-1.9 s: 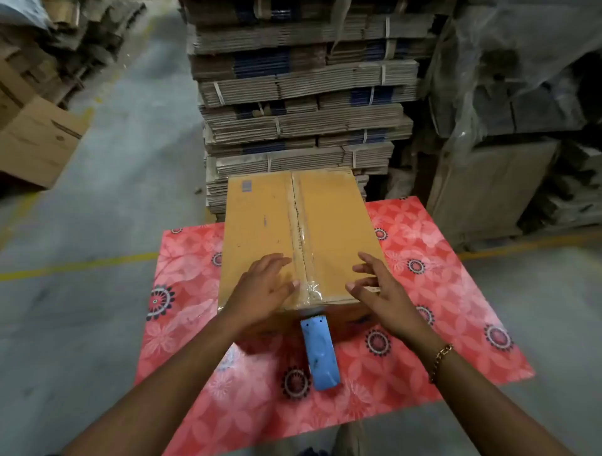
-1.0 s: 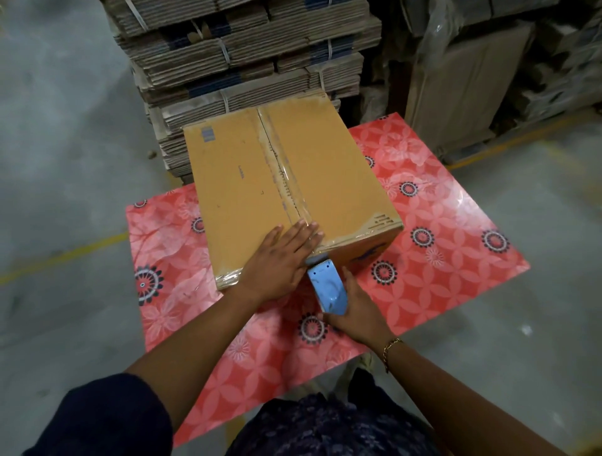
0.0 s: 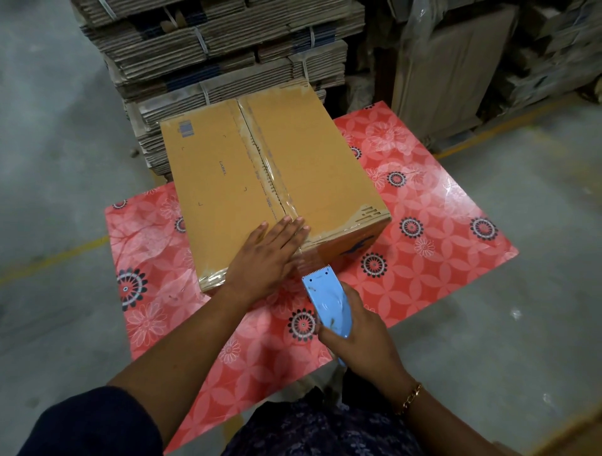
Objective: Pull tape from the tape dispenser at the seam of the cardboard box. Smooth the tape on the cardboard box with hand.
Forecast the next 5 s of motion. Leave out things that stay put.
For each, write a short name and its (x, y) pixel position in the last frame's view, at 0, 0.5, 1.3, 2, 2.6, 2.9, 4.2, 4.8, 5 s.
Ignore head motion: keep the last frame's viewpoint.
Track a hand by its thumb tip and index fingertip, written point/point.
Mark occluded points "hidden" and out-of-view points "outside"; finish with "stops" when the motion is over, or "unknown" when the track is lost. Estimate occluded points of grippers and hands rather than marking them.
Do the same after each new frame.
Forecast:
blue tape dispenser with tape roll: (329, 304) (334, 311) (346, 292) (342, 280) (344, 310) stops
left hand: (298, 257)/(302, 225) (304, 261)/(302, 225) (302, 260)/(302, 226) (300, 261)/(302, 228) (301, 258)/(302, 225) (300, 258)/(302, 226) (302, 284)/(294, 284) (302, 260)/(306, 277) (300, 260)/(303, 282)
right hand: (319, 329)/(333, 281) (322, 328)/(340, 305) (317, 290)/(319, 296) (313, 278)/(324, 277) (360, 329)/(335, 292) (365, 322)/(332, 298) (317, 268)/(317, 272) (312, 261)/(313, 268) (311, 261)/(311, 267)

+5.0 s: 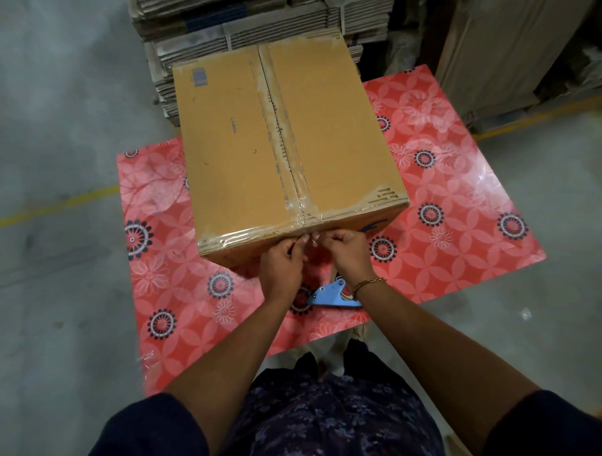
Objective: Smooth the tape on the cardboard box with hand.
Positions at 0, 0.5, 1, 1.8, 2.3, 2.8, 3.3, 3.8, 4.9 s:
left hand: (303, 236)/(304, 259) (304, 234)/(299, 248) (293, 248)/(282, 268) (302, 226)/(292, 191) (306, 229)/(291, 195) (288, 249)/(292, 194) (311, 232)/(294, 195) (300, 227)/(292, 196) (300, 239)/(292, 196)
right hand: (316, 238)/(315, 244) (335, 244)/(341, 261) (309, 229)/(315, 182) (317, 230)/(315, 182) (331, 231)/(315, 184) (308, 235)/(317, 185) (326, 234)/(315, 185) (318, 225)/(310, 189) (320, 234)/(315, 190)

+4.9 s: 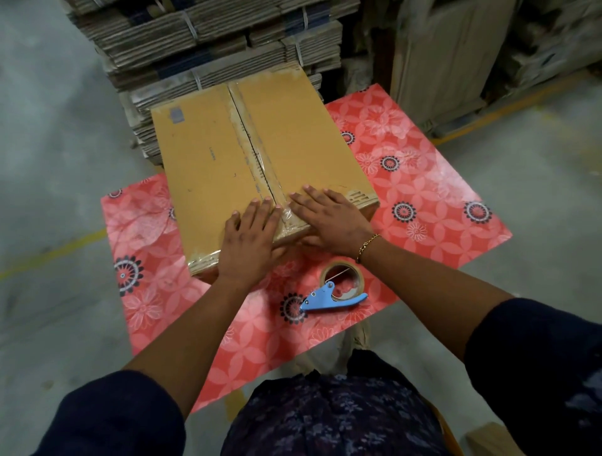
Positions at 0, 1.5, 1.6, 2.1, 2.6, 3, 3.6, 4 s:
blue tape dispenser with tape roll: (335, 291) (335, 291) (335, 291) (329, 289) (330, 288) (327, 289) (265, 224) (247, 177)
brown cardboard box: (258, 162) (258, 162) (258, 162) (258, 162) (245, 163) (222, 167) stops
left hand: (285, 248)/(272, 209) (283, 249)/(273, 210) (280, 252)/(273, 209) (289, 264)/(274, 201) (257, 252)/(242, 209) (237, 257)/(219, 212) (252, 238)/(287, 239) (233, 179)/(271, 166)
right hand: (303, 241)/(293, 201) (317, 235)/(297, 200) (319, 238)/(313, 207) (347, 311)/(339, 286) (347, 299)/(320, 269) (341, 298)/(314, 268) (300, 238)/(261, 200) (326, 182)/(317, 178)

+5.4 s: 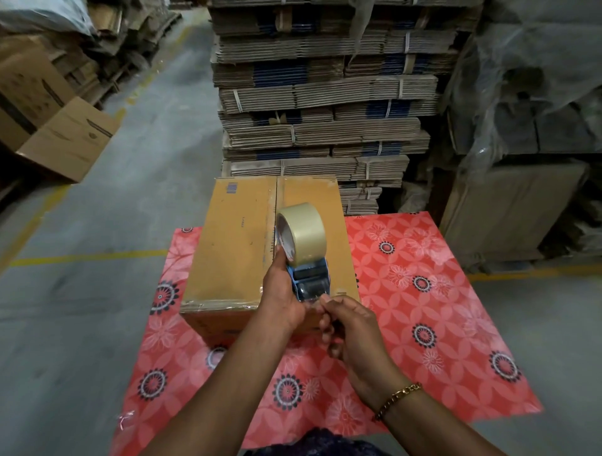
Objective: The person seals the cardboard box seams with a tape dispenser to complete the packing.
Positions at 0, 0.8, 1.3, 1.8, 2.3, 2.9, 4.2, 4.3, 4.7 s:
blue tape dispenser with tape roll: (304, 252) (310, 262) (321, 272) stops
left hand: (284, 242)/(314, 252) (303, 258)/(314, 266) (307, 266)/(302, 260) (296, 312)/(309, 293) (317, 319)/(321, 318) (321, 319)/(318, 322) (325, 313)/(317, 313) (328, 313)/(317, 312) (328, 314)/(309, 308)
right hand: (321, 300)/(318, 311) (322, 315)/(318, 326) (322, 316)/(319, 325) (328, 317)/(321, 326) (331, 313)/(320, 325) (342, 326)/(341, 307) (343, 314)/(344, 321) (342, 314)/(347, 321) (335, 312)/(349, 302)

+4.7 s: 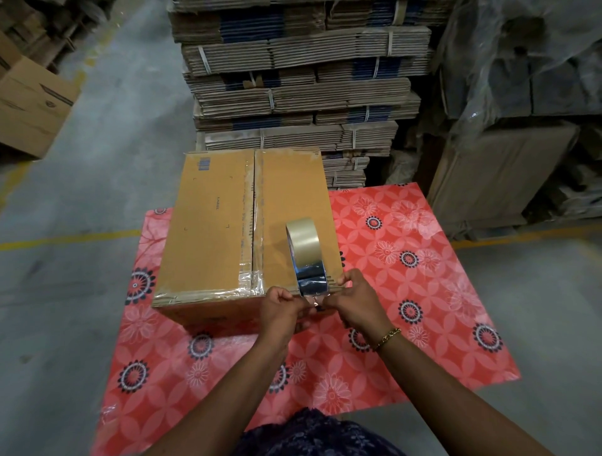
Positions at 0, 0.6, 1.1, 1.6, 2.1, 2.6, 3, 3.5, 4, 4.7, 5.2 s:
blue tape dispenser with tape roll: (307, 255) (307, 255) (307, 255) (307, 255) (307, 255) (303, 255) (296, 254) (371, 245) (428, 269) (424, 269) (422, 266)
left hand: (312, 301)/(291, 296) (311, 299)/(300, 293) (321, 295)/(321, 300) (317, 300)/(320, 301) (292, 319)/(303, 324) (285, 316)/(293, 320) (271, 306)/(277, 311) (291, 266)/(284, 254) (297, 269)/(283, 255) stops
right hand: (319, 299)/(334, 288) (318, 301)/(317, 305) (319, 300)/(318, 305) (326, 300)/(318, 302) (343, 275)/(344, 286) (280, 228)/(313, 224) (272, 227)/(298, 233) (395, 257)/(385, 259) (441, 279)/(433, 273) (429, 271)/(447, 280) (418, 282)/(450, 265)

